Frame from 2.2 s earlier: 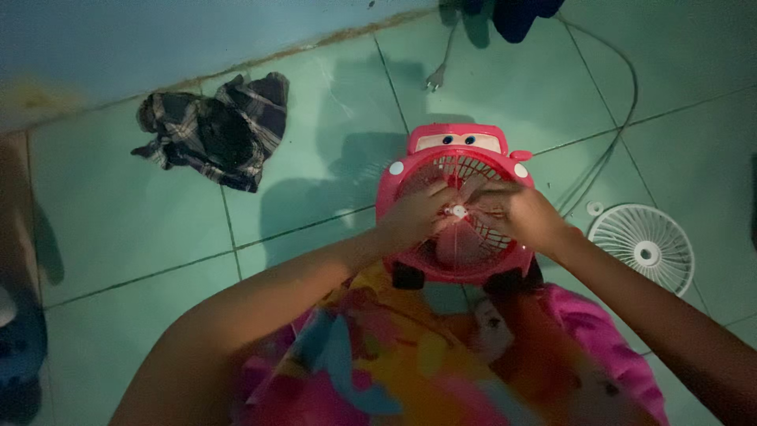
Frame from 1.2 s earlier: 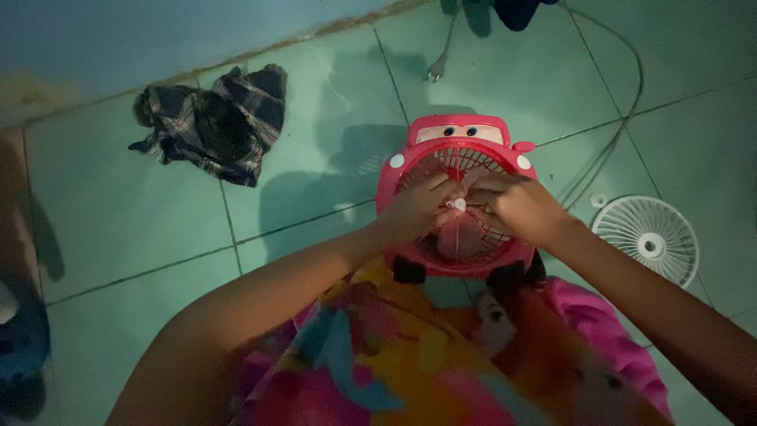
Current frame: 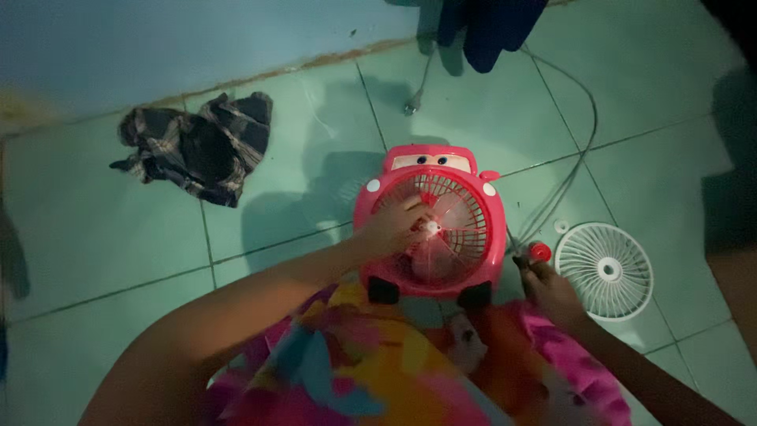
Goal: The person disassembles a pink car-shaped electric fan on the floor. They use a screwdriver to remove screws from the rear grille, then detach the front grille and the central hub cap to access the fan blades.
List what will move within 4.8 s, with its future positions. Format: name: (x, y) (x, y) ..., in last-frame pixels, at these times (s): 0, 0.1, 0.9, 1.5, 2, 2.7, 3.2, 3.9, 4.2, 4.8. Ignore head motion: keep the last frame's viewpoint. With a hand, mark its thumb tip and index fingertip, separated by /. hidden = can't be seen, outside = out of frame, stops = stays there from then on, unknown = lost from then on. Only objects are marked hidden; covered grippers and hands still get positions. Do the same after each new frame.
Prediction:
black and orange screwdriver: (523, 264) (531, 263) (509, 213) (490, 208) (463, 225) (475, 202) (466, 204) (447, 205) (462, 205) (464, 205)
right hand: (527, 272)/(529, 276) (536, 269)/(533, 267) (502, 227)/(514, 199) (479, 216)/(494, 197) (462, 246)/(467, 213) (445, 205)/(456, 188) (457, 204)/(471, 187) (446, 191)/(443, 184) (457, 169)/(457, 175) (454, 190)/(469, 182)

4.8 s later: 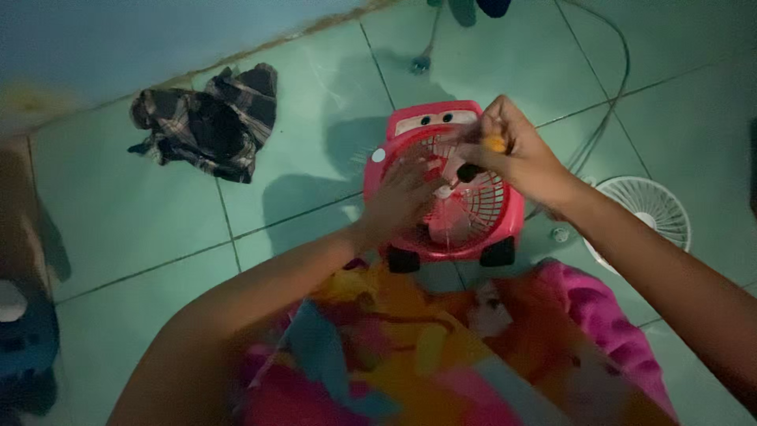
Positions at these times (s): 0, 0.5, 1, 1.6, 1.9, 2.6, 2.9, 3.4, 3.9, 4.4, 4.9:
black and orange screwdriver: (477, 163) (465, 163) (480, 166) (470, 164) (480, 172) (463, 163) (464, 174) (457, 171) (463, 172) (479, 176) (486, 172)
left hand: (434, 201)/(448, 179) (431, 219)/(446, 178) (428, 220)/(435, 177) (430, 220)/(435, 186) (425, 226)/(435, 183) (432, 221)/(444, 175) (431, 221)/(440, 171) (427, 216)/(442, 176) (422, 218)/(428, 178) (421, 217)/(422, 169) (420, 220)/(418, 169)
right hand: (465, 147)/(481, 136) (478, 137)/(457, 143) (475, 157)/(474, 156) (469, 155)/(481, 139) (465, 157)/(468, 143) (461, 147)/(452, 141) (448, 165)/(453, 154) (455, 158)/(446, 146) (454, 162)/(461, 131) (475, 186)/(502, 187) (503, 183)/(507, 131)

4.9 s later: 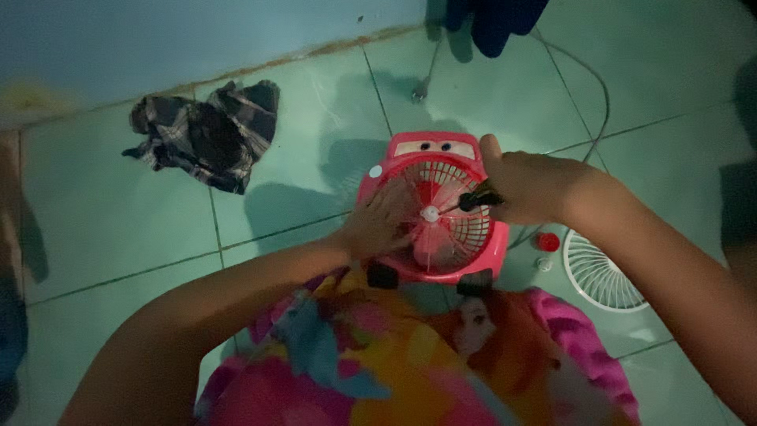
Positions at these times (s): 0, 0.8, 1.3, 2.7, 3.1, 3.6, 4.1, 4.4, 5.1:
black and orange screwdriver: (477, 199) (444, 195) (449, 196) (459, 194) (459, 192) (458, 183) (462, 191) (451, 194) (454, 190)
left hand: (412, 240)/(413, 191) (417, 240)/(417, 189) (415, 239)/(423, 209) (415, 240)/(417, 197) (413, 240)/(415, 201) (409, 240)/(414, 202) (411, 241)/(417, 202) (413, 242)/(418, 201) (416, 238)/(419, 195)
right hand: (493, 210)/(497, 163) (438, 193)/(450, 172) (474, 193)/(454, 154) (455, 193)/(490, 177) (463, 191)/(477, 167) (471, 188)/(466, 154) (465, 197)/(491, 184) (448, 190)/(484, 187) (458, 191)/(469, 158)

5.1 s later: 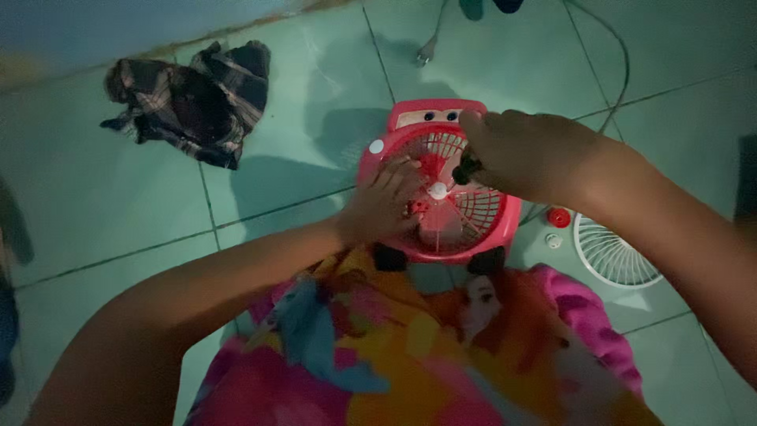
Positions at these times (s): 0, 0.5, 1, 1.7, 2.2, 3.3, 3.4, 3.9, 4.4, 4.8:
black and orange screwdriver: (466, 170) (465, 174) (472, 173) (465, 177) (468, 171) (479, 172) (478, 169) (481, 168) (467, 154) (476, 144)
right hand: (471, 171)/(484, 134) (456, 171)/(512, 164) (477, 186)/(494, 159) (470, 195)/(479, 150) (462, 182)/(502, 166) (476, 167)/(528, 172) (473, 161)/(514, 148) (490, 182)/(504, 145) (455, 138)/(449, 131) (504, 116)/(482, 116)

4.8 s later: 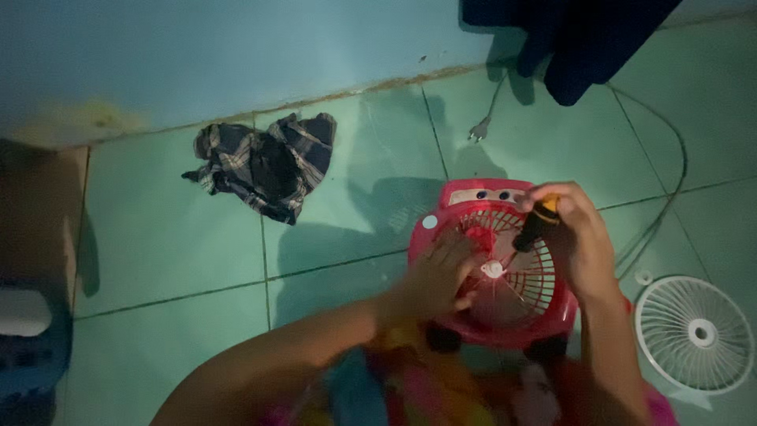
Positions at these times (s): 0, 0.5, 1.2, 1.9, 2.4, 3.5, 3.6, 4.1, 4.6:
black and orange screwdriver: (533, 227) (535, 256) (536, 257) (543, 255) (526, 260) (512, 255) (516, 256) (533, 253) (523, 251)
right hand: (564, 204)/(539, 200) (534, 268)/(559, 244) (536, 265)/(565, 243) (531, 259)/(559, 239) (522, 270)/(554, 249) (509, 266)/(530, 243) (508, 264)/(541, 243) (534, 254)/(560, 236) (535, 254)/(537, 235)

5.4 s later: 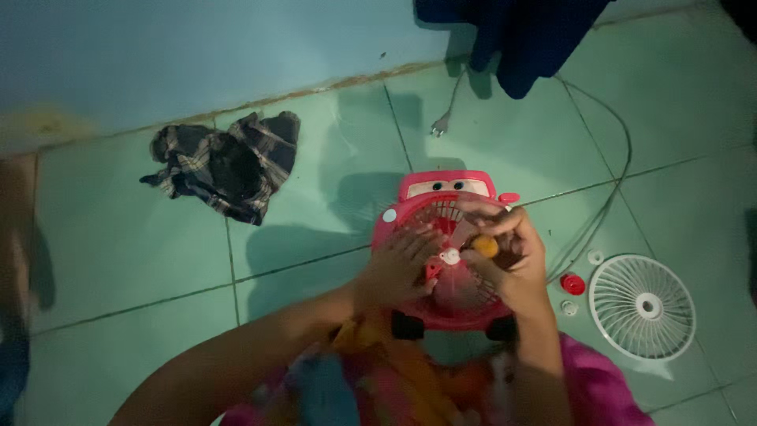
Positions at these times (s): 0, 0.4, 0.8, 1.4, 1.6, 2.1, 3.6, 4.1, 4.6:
black and orange screwdriver: (477, 248) (483, 240) (482, 257) (483, 253) (494, 255) (482, 242) (498, 249) (503, 260) (484, 254)
right hand: (467, 252)/(493, 234) (501, 234)/(482, 219) (471, 253)/(503, 244) (478, 258)/(484, 235) (482, 250)/(510, 242) (489, 242)/(485, 226) (529, 246)/(508, 231) (487, 246)/(516, 243) (518, 247)/(490, 237)

